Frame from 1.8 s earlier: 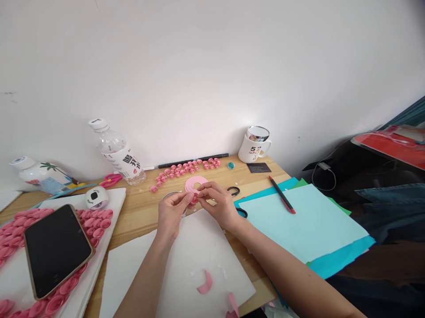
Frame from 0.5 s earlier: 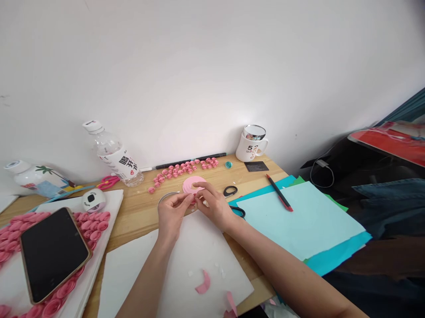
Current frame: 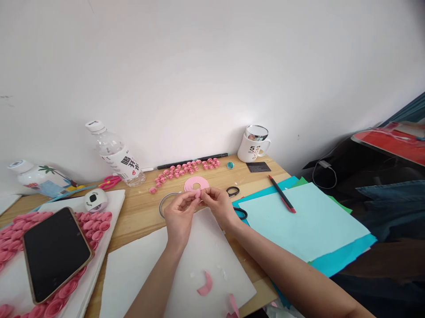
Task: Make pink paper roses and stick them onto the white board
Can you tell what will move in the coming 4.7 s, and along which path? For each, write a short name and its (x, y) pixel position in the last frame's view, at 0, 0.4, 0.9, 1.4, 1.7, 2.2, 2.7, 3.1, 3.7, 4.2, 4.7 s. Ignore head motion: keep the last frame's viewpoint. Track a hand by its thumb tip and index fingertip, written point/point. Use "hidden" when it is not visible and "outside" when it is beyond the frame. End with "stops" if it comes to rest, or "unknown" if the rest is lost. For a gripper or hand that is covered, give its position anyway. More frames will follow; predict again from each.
right hand: (199, 192)/(200, 200) (206, 193)/(202, 197) (202, 194)/(201, 197) (200, 192)/(201, 201) (203, 191)/(203, 195) (200, 200)/(196, 204) (200, 192)/(200, 201) (203, 194)/(202, 197) (199, 202)/(196, 206) (201, 197)/(199, 198) (203, 193)/(201, 196)

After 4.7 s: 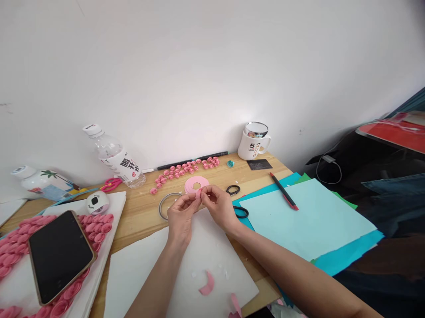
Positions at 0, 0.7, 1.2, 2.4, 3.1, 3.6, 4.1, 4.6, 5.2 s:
pink paper strip rolled into a rose: (199, 193) (196, 203) (196, 195) (194, 201) (198, 194) (196, 196) (195, 198) (197, 195) (197, 194)
right hand: (202, 193)/(200, 196) (199, 202)/(195, 205) (202, 196)/(199, 199) (199, 200)/(197, 204) (199, 192)/(200, 200) (202, 197)/(198, 200) (201, 200)/(197, 201) (197, 193)/(198, 201) (203, 196)/(201, 200)

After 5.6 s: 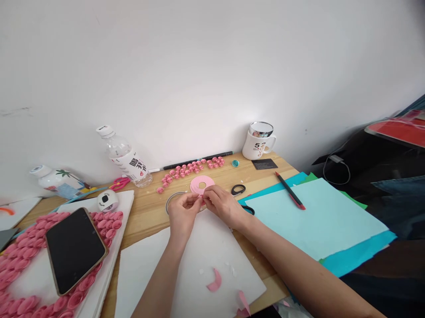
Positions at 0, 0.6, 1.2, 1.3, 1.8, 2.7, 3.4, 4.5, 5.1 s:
left hand: (205, 198)/(202, 196) (206, 195)/(200, 192) (207, 197)/(204, 193) (206, 197)/(204, 194) (205, 196)/(201, 193) (208, 199)/(205, 195) (209, 197)/(203, 194) (206, 196)/(203, 191) (201, 195)/(194, 192)

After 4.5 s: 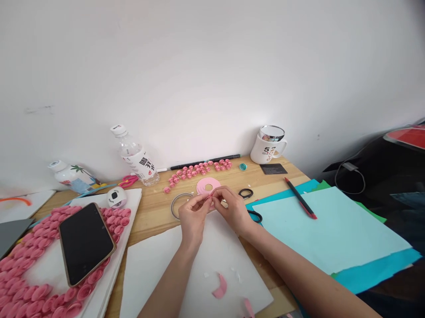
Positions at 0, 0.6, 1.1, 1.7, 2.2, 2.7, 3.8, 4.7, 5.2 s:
pink paper strip rolled into a rose: (212, 200) (207, 198) (206, 198) (206, 199) (208, 199) (210, 198) (219, 189) (207, 196) (210, 196)
left hand: (214, 198)/(211, 193) (209, 197)/(202, 193) (210, 196)/(203, 192) (211, 198)/(205, 193) (211, 199)/(209, 195) (211, 201)/(212, 198) (220, 204)/(225, 198) (207, 195)/(205, 193) (215, 200)/(213, 200)
right hand: (216, 197)/(213, 202) (212, 197)/(210, 197) (212, 197)/(209, 197) (209, 199)/(206, 196) (210, 198)/(208, 201) (211, 199)/(205, 198) (222, 185)/(218, 184) (213, 201)/(211, 196) (215, 195)/(217, 188)

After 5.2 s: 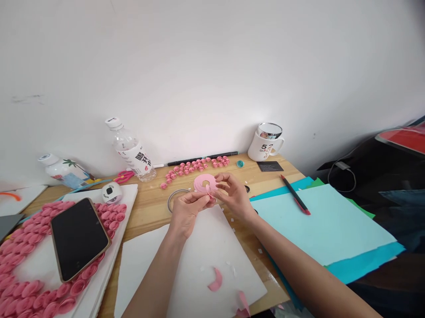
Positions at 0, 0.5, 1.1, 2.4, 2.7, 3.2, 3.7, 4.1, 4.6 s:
left hand: (213, 196)/(210, 196) (209, 194)/(202, 193) (207, 193)/(207, 191) (207, 191)/(204, 190) (211, 195)/(208, 195) (211, 196)/(210, 199) (207, 193)/(207, 193) stops
right hand: (212, 191)/(215, 184) (210, 198)/(206, 193) (211, 196)/(208, 194) (211, 191)/(209, 193) (212, 192)/(209, 192) (211, 198)/(206, 192) (210, 198)/(207, 199) (210, 196)/(208, 198) (209, 195)/(206, 196)

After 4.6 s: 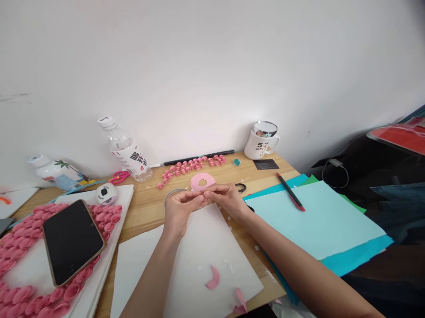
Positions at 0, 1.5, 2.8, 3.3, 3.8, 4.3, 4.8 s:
pink paper strip rolled into a rose: (204, 195) (177, 183) (171, 179) (166, 179) stops
roll of white tape: (177, 201) (178, 203) (183, 194) (180, 193) stops
black-handled scissors: (242, 197) (242, 197) (230, 197) (215, 187) (180, 221) (201, 210) (200, 205)
left hand: (207, 196)/(202, 194) (179, 183)/(177, 182) (173, 182)/(170, 181) (166, 181)/(165, 180) stops
right hand: (205, 194)/(202, 195) (201, 201)/(186, 198) (241, 196)/(227, 193) (219, 195)/(211, 178) (187, 220)/(178, 211) (195, 217)/(201, 204) (198, 205)/(210, 203)

